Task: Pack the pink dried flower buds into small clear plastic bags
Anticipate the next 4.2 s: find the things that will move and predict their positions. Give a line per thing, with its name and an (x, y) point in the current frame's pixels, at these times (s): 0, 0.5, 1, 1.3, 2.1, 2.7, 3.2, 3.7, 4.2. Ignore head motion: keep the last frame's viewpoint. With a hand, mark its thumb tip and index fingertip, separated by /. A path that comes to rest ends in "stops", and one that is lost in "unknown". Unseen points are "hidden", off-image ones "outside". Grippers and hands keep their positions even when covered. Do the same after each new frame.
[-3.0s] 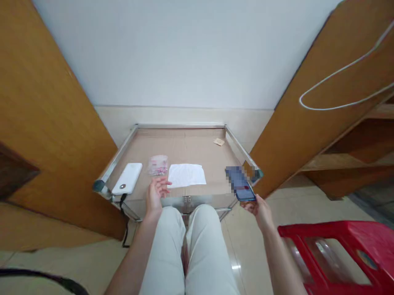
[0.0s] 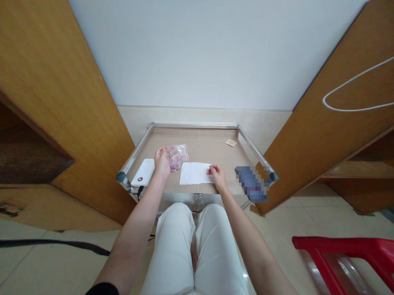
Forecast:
small clear plastic bag: (177, 156) (190, 170) (188, 167) (190, 167) (191, 166) (189, 167) (189, 168) (189, 170) (190, 171)
left hand: (165, 147)/(166, 149) (180, 162)/(180, 165) (180, 164)/(177, 163) (186, 168)/(186, 164) (190, 173)/(189, 165) (191, 170)/(190, 167) stops
right hand: (211, 167)/(210, 168) (199, 166)/(198, 168) (197, 164)/(197, 169) (197, 164)/(198, 167) (198, 164)/(198, 167) (195, 164)/(195, 166) (193, 169)/(189, 169) (192, 170)/(188, 169) (193, 169)/(192, 172)

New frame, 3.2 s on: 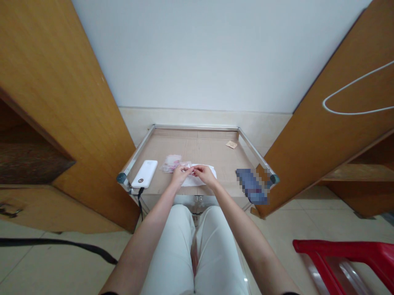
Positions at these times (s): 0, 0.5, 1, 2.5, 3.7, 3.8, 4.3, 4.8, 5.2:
left hand: (193, 169)/(192, 171) (192, 168)/(192, 170) (192, 169)/(192, 171) (187, 167)/(188, 168) (182, 168)/(180, 165) (182, 168)/(179, 166) (181, 169)/(177, 166) (193, 179)/(194, 164) (194, 179)/(196, 165)

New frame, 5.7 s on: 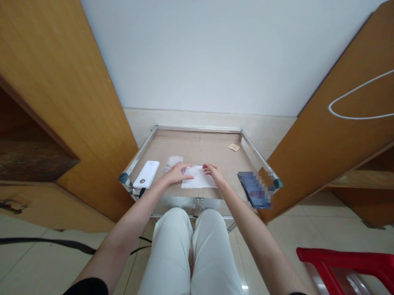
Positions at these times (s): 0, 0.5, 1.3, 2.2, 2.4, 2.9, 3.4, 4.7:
small clear plastic bag: (191, 171) (187, 171) (189, 172) (189, 171) (189, 172) (188, 170) (188, 163) (192, 173)
left hand: (192, 178)/(193, 167) (190, 179)/(190, 168) (192, 179)/(192, 169) (190, 179)/(191, 169) (190, 179)/(189, 168) (191, 177)/(188, 167) (194, 165)/(187, 155) (192, 168)/(191, 170)
right hand: (205, 165)/(203, 167) (197, 160)/(192, 159) (198, 163)/(192, 161) (198, 163)/(192, 161) (199, 162)/(193, 161) (199, 161)/(195, 160) (195, 161)/(197, 162) (196, 168)/(197, 170)

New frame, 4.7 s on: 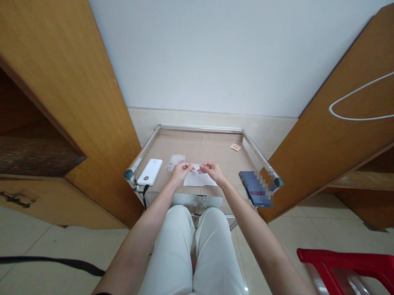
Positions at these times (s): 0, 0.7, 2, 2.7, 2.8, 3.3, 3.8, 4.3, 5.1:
small clear plastic bag: (195, 170) (197, 180) (197, 172) (224, 164) stops
small clear plastic bag: (176, 161) (176, 161) (176, 161) (176, 161) (176, 161) (176, 161) (176, 161) (179, 162) (182, 152)
left hand: (195, 166)/(194, 168) (197, 171)/(197, 173) (193, 163)/(193, 164) (183, 169)/(184, 174) (186, 172)/(187, 174) (187, 177)/(190, 176) (185, 174)/(189, 171) (183, 164)/(184, 163) (175, 151)/(173, 152)
right hand: (199, 166)/(199, 168) (198, 171)/(198, 172) (204, 173)/(203, 168) (224, 166)/(224, 163) (225, 167)/(225, 164) (212, 170)/(210, 168) (213, 172)/(211, 169) (215, 172)/(212, 170) (217, 171)/(214, 169)

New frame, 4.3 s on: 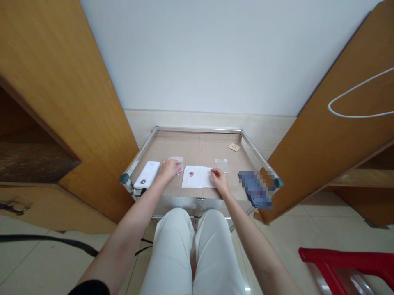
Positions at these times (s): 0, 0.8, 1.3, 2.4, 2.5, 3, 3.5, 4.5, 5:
small clear plastic bag: (176, 165) (179, 154) (188, 164) (184, 165) (184, 166) (185, 168) (184, 163) (184, 172) (185, 172)
left hand: (180, 166)/(181, 165) (171, 153)/(169, 154) (179, 165)/(179, 165) (183, 167)/(188, 166) (185, 165)/(187, 166) (186, 167)/(187, 169) unknown
right hand: (213, 174)/(210, 171) (215, 172)/(212, 171) (196, 160)/(194, 162) (187, 164)/(188, 167) (188, 164)/(188, 168) (190, 168)/(189, 171) (191, 159)/(191, 160) (190, 167)/(189, 168) (190, 171)/(187, 171)

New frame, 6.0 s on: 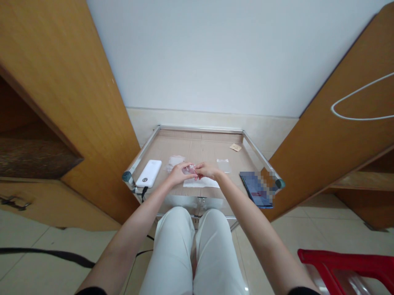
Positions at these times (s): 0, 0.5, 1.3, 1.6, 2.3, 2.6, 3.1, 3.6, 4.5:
small clear plastic bag: (190, 170) (189, 167) (193, 168) (194, 169) (196, 168) (196, 167) (196, 167) (195, 166) (193, 162)
left hand: (196, 176)/(195, 165) (192, 172)/(191, 162) (195, 174)/(198, 166) (196, 174)/(198, 167) (197, 173)/(199, 166) (198, 172)/(198, 166) (196, 174)/(197, 166) (196, 173)/(195, 164) (196, 165)/(192, 157)
right hand: (190, 172)/(193, 175) (199, 161)/(196, 163) (202, 160)/(195, 159) (202, 160)/(194, 160) (205, 161)/(197, 160) (205, 161)/(197, 161) (204, 161)/(196, 161) (204, 161)/(196, 161) (201, 159)/(200, 160)

